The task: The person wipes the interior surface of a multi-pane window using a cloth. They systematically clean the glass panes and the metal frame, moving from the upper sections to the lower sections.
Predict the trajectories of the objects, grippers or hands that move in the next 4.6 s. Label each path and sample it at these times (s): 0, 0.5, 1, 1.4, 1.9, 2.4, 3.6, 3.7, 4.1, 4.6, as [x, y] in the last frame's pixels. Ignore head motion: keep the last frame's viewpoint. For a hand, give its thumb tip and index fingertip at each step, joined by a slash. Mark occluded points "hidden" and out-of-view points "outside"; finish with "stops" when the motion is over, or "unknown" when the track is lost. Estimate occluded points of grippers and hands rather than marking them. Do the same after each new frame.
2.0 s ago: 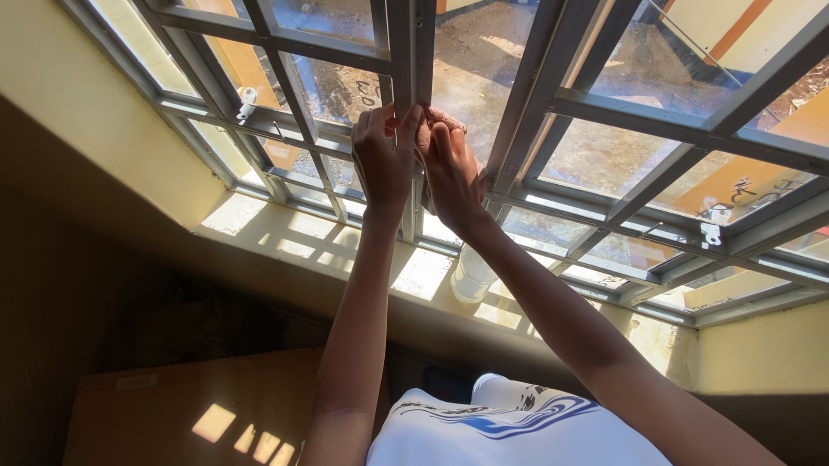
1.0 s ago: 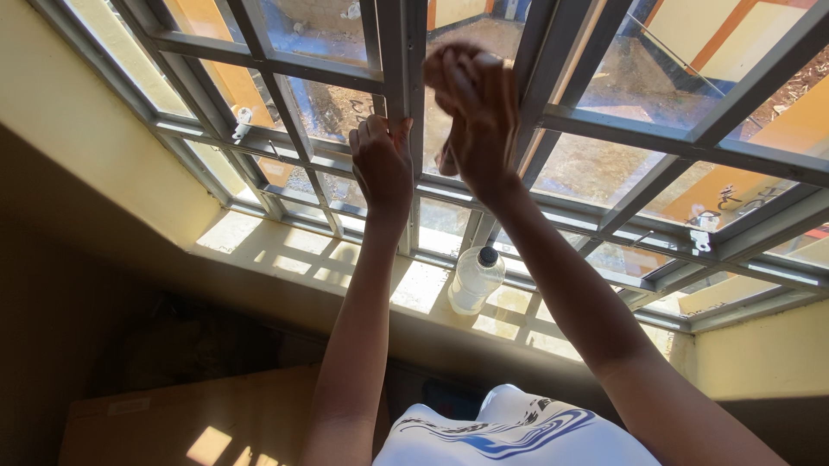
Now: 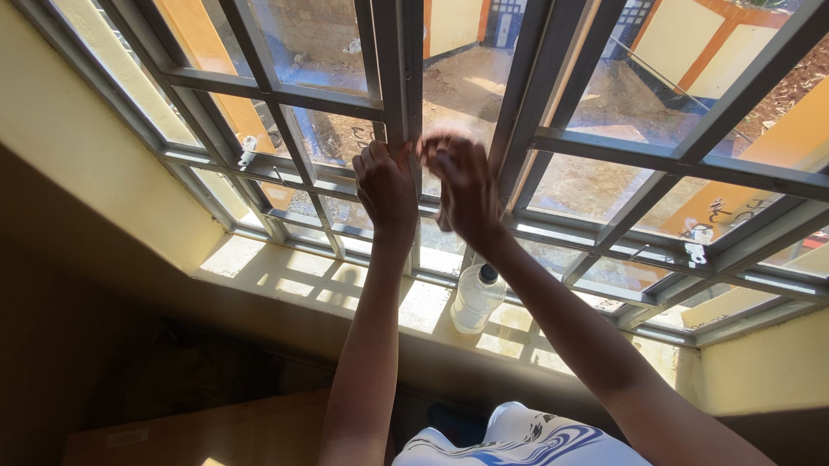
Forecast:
pinkish-brown cloth: [444, 162] [466, 96] [433, 188] [435, 150] [493, 115] [475, 57] [493, 106] [478, 100] [495, 95] [496, 73]
left hand: [409, 141]/[390, 153] [409, 141]/[389, 154] [407, 149]/[394, 160] [428, 142]/[435, 146] [512, 114]/[491, 102] [492, 58]/[473, 47] [508, 101]/[483, 94] [486, 94]/[465, 89] [503, 89]/[481, 84] [497, 68]/[477, 57]
right hand: [439, 161]/[431, 156] [457, 97]/[460, 86] [429, 178]/[428, 172] [448, 190]/[459, 144] [517, 160]/[545, 120] [516, 161]/[540, 120] [514, 164]/[537, 128] stops

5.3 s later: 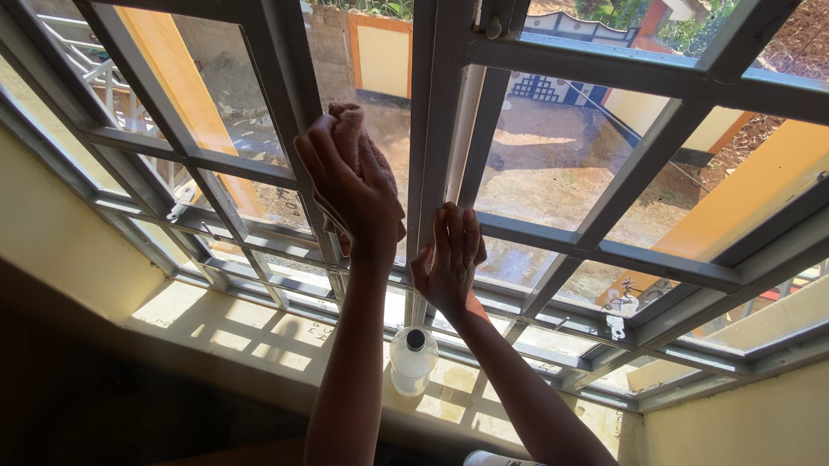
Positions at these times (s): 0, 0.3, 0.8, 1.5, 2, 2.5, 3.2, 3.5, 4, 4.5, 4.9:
pinkish-brown cloth: [350, 145] [393, 156] [405, 158] [396, 171] [390, 182] [383, 188] [349, 153] [361, 155] [364, 160] [376, 177] [396, 195]
left hand: [359, 131]/[343, 123] [402, 150]/[394, 138] [405, 152]/[400, 138] [402, 168]/[393, 155] [393, 176]/[381, 162] [386, 180]/[372, 168] [365, 141]/[348, 129] [362, 138]/[345, 127] [358, 130]/[343, 122] [372, 155]/[362, 150] [403, 181]/[390, 177]

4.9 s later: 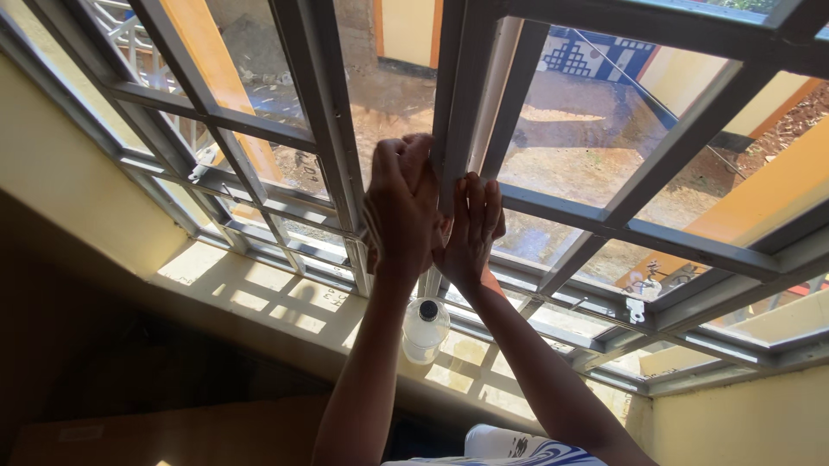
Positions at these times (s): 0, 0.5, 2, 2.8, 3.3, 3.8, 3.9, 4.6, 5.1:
pinkish-brown cloth: [412, 166] [389, 177] [396, 212] [374, 202] [378, 239] [363, 191] [365, 207] [393, 263] [397, 261]
left hand: [420, 150]/[406, 146] [396, 158]/[388, 152] [395, 203]/[384, 189] [377, 188]/[364, 170] [369, 217]/[357, 208] [369, 184]/[350, 163] [370, 202]/[354, 182] [395, 229]/[386, 228] [409, 235]/[398, 240]

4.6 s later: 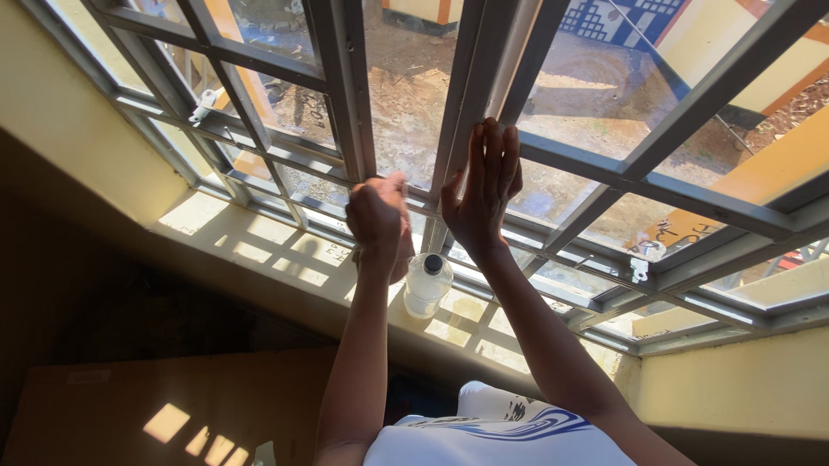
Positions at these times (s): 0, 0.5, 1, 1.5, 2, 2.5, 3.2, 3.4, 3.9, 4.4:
pinkish-brown cloth: [395, 217] [400, 217] [410, 216] [407, 219] [387, 206] [415, 123] [432, 177] [425, 194] [405, 218] [415, 205]
left hand: [398, 182]/[390, 182] [413, 190]/[401, 195] [431, 189]/[415, 200] [425, 194]/[416, 200] [404, 193]/[392, 190] [430, 110]/[422, 96] [445, 166]/[443, 157] [439, 181]/[439, 170] [439, 196]/[437, 193] [427, 184]/[414, 191]

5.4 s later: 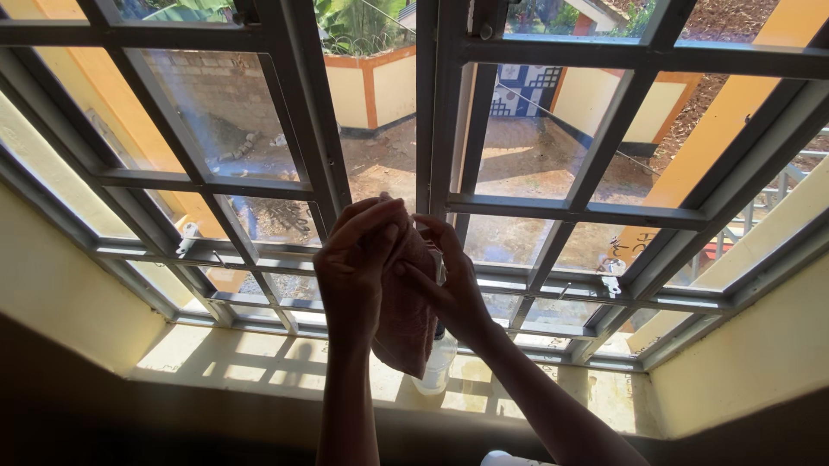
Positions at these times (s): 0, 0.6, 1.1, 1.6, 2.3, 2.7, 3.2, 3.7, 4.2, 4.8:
pinkish-brown cloth: [403, 291] [411, 267] [396, 246] [420, 61] outside [408, 89] [350, 8] [386, 50] outside outside
left hand: [391, 228]/[393, 203] [350, 251]/[338, 225] [349, 238]/[381, 210] [423, 66]/[412, 54] outside [446, 87]/[421, 56] outside [418, 53]/[402, 16] outside outside
right hand: [399, 268]/[410, 225] [418, 206]/[425, 210] [400, 189]/[388, 179] [471, 48]/outside [499, 22]/outside [507, 24]/outside [512, 17]/outside [507, 20]/outside [513, 20]/outside [522, 14]/outside

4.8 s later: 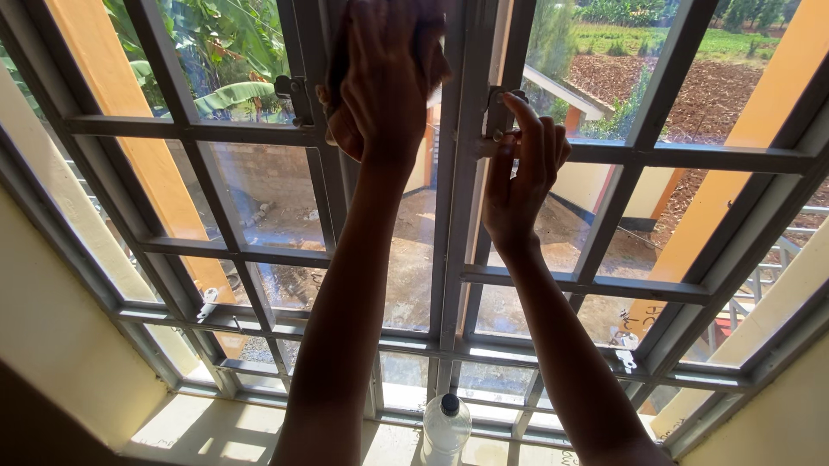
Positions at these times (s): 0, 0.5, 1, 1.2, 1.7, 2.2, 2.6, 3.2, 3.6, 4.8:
pinkish-brown cloth: [386, 65] [376, 120] [375, 240] [341, 264] [339, 220] [368, 146] [390, 152] [368, 118] [359, 107] outside
left hand: [425, 30]/outside [407, 109]/[369, 87] [380, 205]/[360, 188] [341, 224]/[316, 209] [376, 205]/[351, 181] [420, 151]/[392, 116] [420, 170]/[409, 137] [421, 141]/[420, 103] [412, 125]/[400, 85] outside
right hand: [510, 133]/[507, 98] [506, 132]/[500, 100] [506, 132]/[503, 103] [502, 134]/[497, 108] [502, 136]/[495, 111] [506, 134]/[506, 102] [509, 136]/[504, 109] [503, 142]/[491, 126] [500, 145]/[488, 134] [502, 143]/[488, 137]

